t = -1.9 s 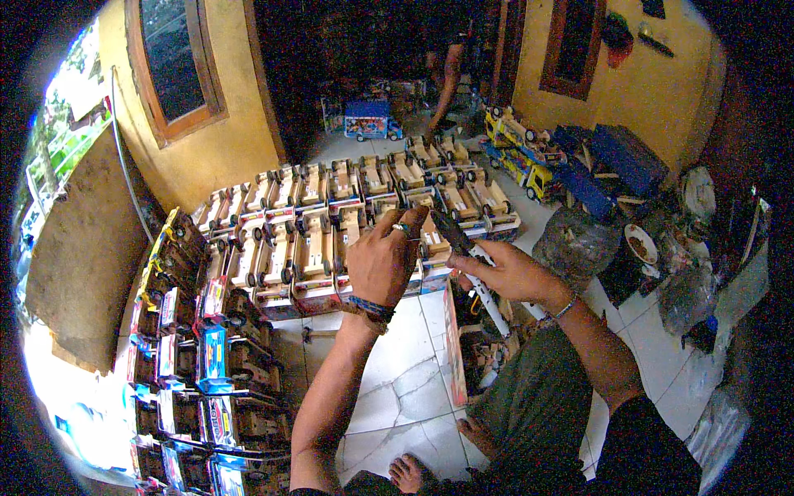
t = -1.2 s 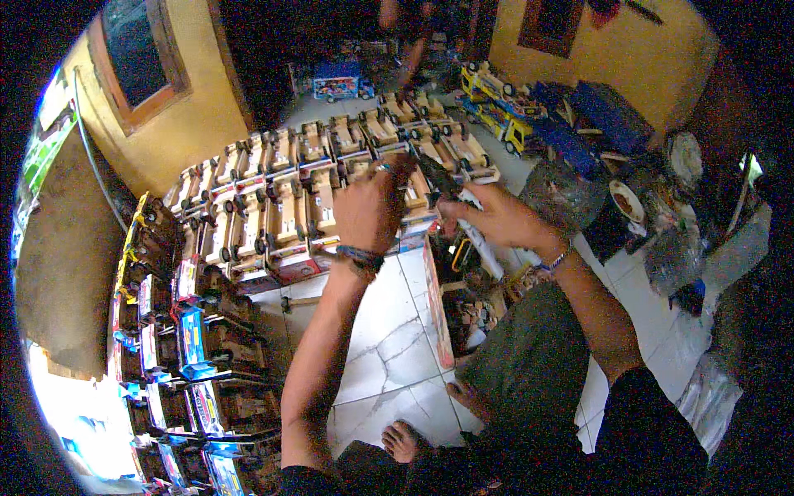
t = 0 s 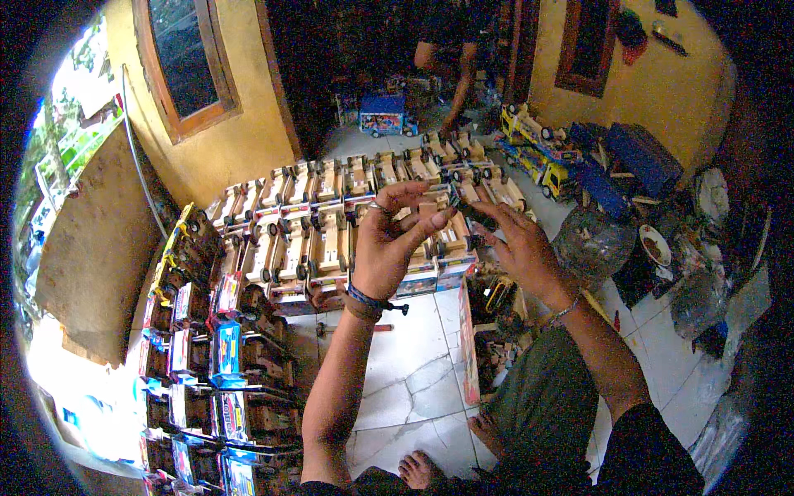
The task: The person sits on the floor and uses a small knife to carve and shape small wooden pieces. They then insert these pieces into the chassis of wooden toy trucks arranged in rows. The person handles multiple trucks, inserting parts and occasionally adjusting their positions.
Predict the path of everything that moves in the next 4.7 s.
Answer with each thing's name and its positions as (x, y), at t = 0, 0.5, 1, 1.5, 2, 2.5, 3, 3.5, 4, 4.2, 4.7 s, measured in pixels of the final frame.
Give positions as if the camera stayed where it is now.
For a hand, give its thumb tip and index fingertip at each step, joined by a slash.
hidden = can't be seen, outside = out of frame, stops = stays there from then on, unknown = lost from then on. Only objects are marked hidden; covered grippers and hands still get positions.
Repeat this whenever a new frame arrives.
hand riveter with white handles: (479, 218) (485, 214) (488, 212) (505, 203) (492, 213) (484, 249) (496, 221) (495, 221) (495, 218) (497, 214) (495, 220)
small wooden piece: (444, 216) (451, 213) (453, 213) (455, 212) (457, 211) (444, 244) (443, 234) (446, 236) (446, 223) stops
left hand: (440, 217)/(424, 188) (450, 218)/(449, 196) (453, 212)/(457, 195) (458, 211)/(460, 198) (458, 222)/(454, 197) (440, 256)/(444, 227) (441, 247)/(440, 227) (446, 246)/(444, 228) (448, 228)/(443, 199) (448, 216)/(455, 218) (451, 221)/(450, 240)
right hand: (483, 233)/(478, 207) (496, 227)/(486, 192) (499, 236)/(489, 195) (510, 224)/(506, 196) (501, 232)/(498, 204) (478, 276)/(476, 244) (496, 243)/(498, 214) (496, 240)/(497, 212) stops

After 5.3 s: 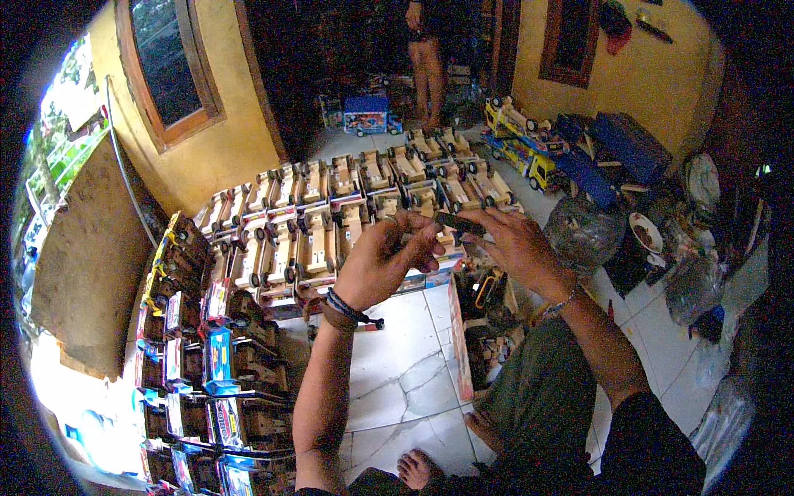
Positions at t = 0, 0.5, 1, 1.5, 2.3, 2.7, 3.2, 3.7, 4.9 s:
hand riveter with white handles: (462, 226) (451, 224) (467, 242) (473, 254) (486, 239) (598, 307) (557, 333) (575, 317) (531, 232)
left hand: (431, 231)/(433, 230) (427, 240)/(427, 233) (421, 220)/(418, 210) (423, 227)/(421, 216) (429, 233)/(430, 217) (481, 283)/(482, 277) (459, 302)/(460, 291) (550, 322)/(550, 303) (510, 240)/(478, 217)
right hand: (469, 240)/(465, 215) (484, 232)/(458, 202) (463, 252)/(456, 245) (465, 258)/(462, 248) (488, 257)/(493, 242) (579, 307)/(586, 293) (542, 335)/(554, 316) (562, 310)/(567, 297) (543, 239)/(536, 192)

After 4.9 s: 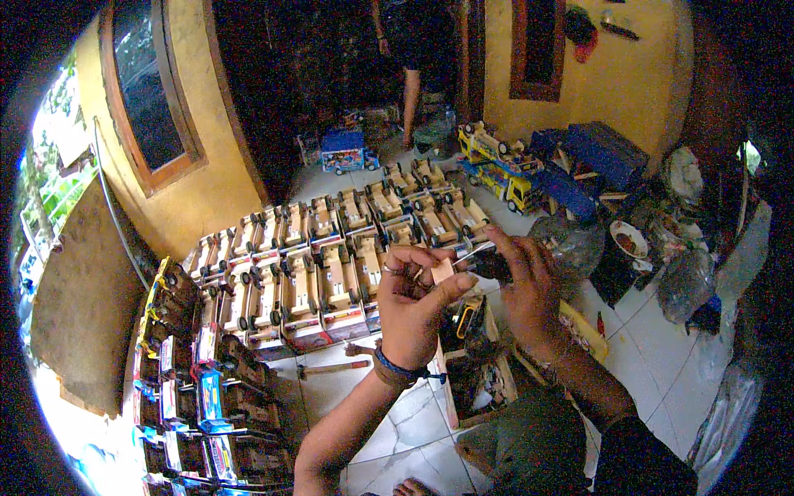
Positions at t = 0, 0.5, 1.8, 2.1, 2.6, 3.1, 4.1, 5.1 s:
hand riveter with white handles: (491, 265) (491, 270) (496, 283) (493, 283) (493, 307) (498, 302) (508, 277) (501, 284)
small wooden piece: (443, 272) (446, 277) (452, 284) (451, 284) (457, 299) (462, 297) hidden hidden
left hand: (464, 279)/(431, 260) (474, 288)/(431, 265) (457, 296)/(455, 265) (447, 291)/(452, 264) (453, 305)/(463, 285) (462, 310)/(470, 279) (459, 303)/(472, 267) (454, 306)/(466, 280)
right hand: (507, 270)/(491, 226) (497, 276)/(487, 232) (496, 300)/(492, 263) (501, 297)/(489, 266) (484, 330)/(478, 307) (493, 317)/(490, 293) (507, 293)/(510, 278) (502, 298)/(508, 286)

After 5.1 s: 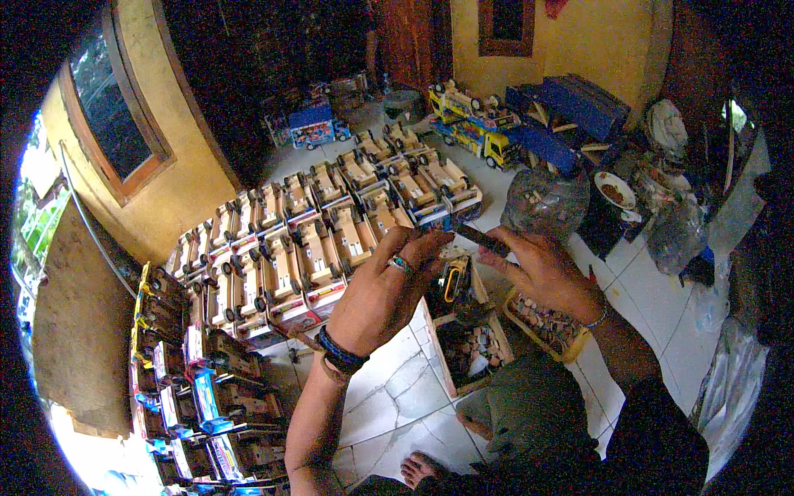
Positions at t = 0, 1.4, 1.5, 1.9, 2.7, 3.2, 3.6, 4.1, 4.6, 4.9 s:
hand riveter with white handles: (484, 242) (461, 200) (485, 215) (583, 330) (546, 354) hidden hidden hidden hidden hidden
cardboard box of tools and parts: (466, 332) (466, 332) (466, 332) (466, 332) (481, 334) (554, 301) (554, 301) hidden hidden hidden
left hand: (432, 271)/(442, 242) (446, 204)/(455, 209) (462, 216)/(471, 226) (458, 292)/(454, 277) (468, 378)/(458, 360) (530, 351)/(520, 332) (290, 356)/(269, 323) (208, 402)/(174, 356) (281, 317)/(256, 279) (298, 318)/(287, 283)
right hand: (485, 257)/(490, 244) (496, 212)/(478, 188) (522, 227)/(505, 206) (578, 332)/(585, 322) (590, 338)/(594, 336) (577, 232)/(575, 225) (320, 280)/(314, 264) (377, 238)/(385, 228) (445, 203)/(446, 189) (440, 207)/(440, 196)

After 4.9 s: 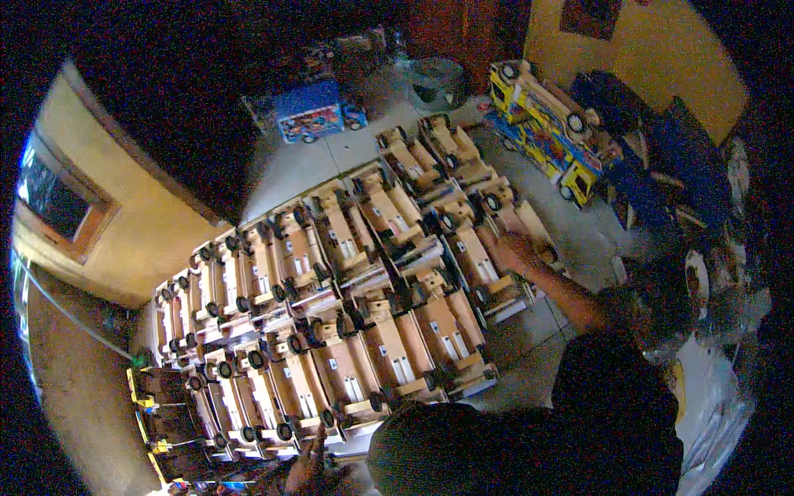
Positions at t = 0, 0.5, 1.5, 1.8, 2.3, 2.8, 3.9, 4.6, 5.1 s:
wooden toy truck: (186, 304) (186, 304) (186, 304) (186, 304) (186, 304) (184, 310) (217, 295) (223, 306) (214, 311)
wooden toy truck: (208, 288) (208, 288) (208, 288) (208, 288) (208, 288) (208, 288) (240, 265) (236, 282) (236, 282)
wooden toy truck: (231, 275) (231, 275) (231, 275) (231, 275) (231, 275) (231, 275) (274, 252) (267, 261) (267, 261)
wooden toy truck: (261, 263) (261, 263) (261, 263) (261, 263) (261, 263) (261, 263) (310, 234) (301, 241) (301, 241)
wooden toy truck: (298, 250) (298, 250) (298, 250) (298, 250) (298, 250) (310, 242) (346, 212) (338, 218) (338, 218)
wooden toy truck: (341, 231) (341, 231) (341, 231) (341, 231) (341, 231) (341, 231) (386, 194) (385, 202) (384, 209)
wooden toy truck: (263, 394) (263, 394) (283, 390) (333, 368) (370, 349) (378, 363) stops
wooden toy truck: (301, 384) (301, 384) (326, 375) (383, 343) (417, 326) (428, 339) stops
wooden toy truck: (347, 370) (347, 370) (373, 353) (432, 313) (462, 302) (464, 318) stops
wooden toy truck: (395, 350) (395, 350) (425, 327) (478, 287) (498, 282) hidden hidden hidden (500, 300)
wooden toy truck: (447, 329) (447, 329) (474, 301) (518, 260) (536, 257) hidden hidden hidden hidden
wooden toy truck with blue sides: (478, 258) (523, 235) (517, 230) (517, 230) hidden hidden hidden hidden hidden
wooden toy truck: (521, 236) (557, 205) (562, 213) (562, 213) hidden hidden hidden hidden hidden
left hand: (342, 470)/(316, 428) (278, 401)/(258, 389) (308, 387)/(302, 383) (350, 353)/(358, 355) (380, 347)/(379, 345) (203, 331)/(197, 336) (230, 302)/(228, 299) (224, 288)/(224, 290) (183, 327)/(182, 328)
right hand: (495, 250)/(496, 231) (519, 235)/(518, 224) (467, 333)/(453, 335) (508, 282)/(497, 278) (499, 267)/(493, 266) (328, 230)/(331, 198) (379, 198)/(391, 193) (405, 189)/(412, 182) (481, 237)/(486, 226)

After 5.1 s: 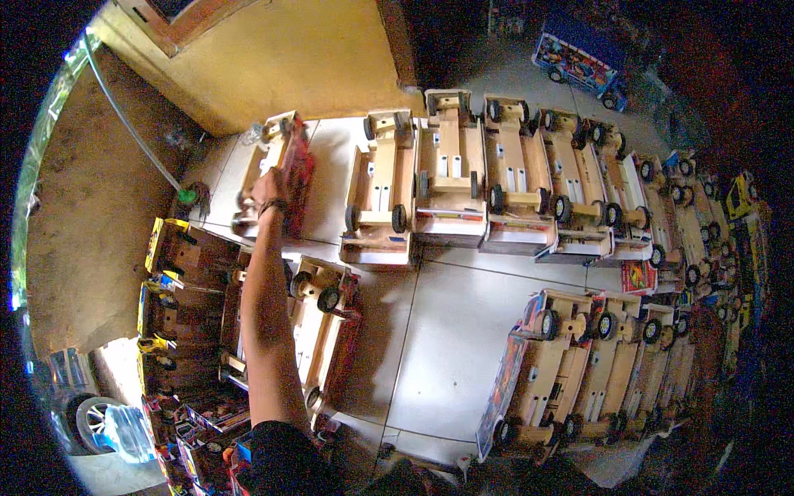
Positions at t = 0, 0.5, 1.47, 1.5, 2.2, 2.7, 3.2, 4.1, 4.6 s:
wooden toy truck with red sides: (273, 174) (323, 176) (330, 178) (330, 178) hidden hidden hidden hidden hidden
wooden toy truck: (236, 325) (236, 325) (407, 409) (420, 412) hidden hidden hidden hidden hidden
wooden toy truck with red sides: (320, 332) (320, 332) (436, 331) (450, 329) hidden hidden hidden hidden hidden
left hand: (283, 177)/(279, 178) (291, 196)/(289, 195) (405, 339)/(395, 336) (421, 338)/(412, 336) (448, 493)/(443, 472) outside outside outside outside
right hand: (701, 304)/(704, 296) (681, 279)/(685, 267) (647, 265)/(637, 267) (641, 266)/(632, 266) (338, 406)/(342, 394) (334, 468)/(330, 450) (333, 422)/(312, 419) (330, 458)/(314, 452) (414, 431)/(384, 421)

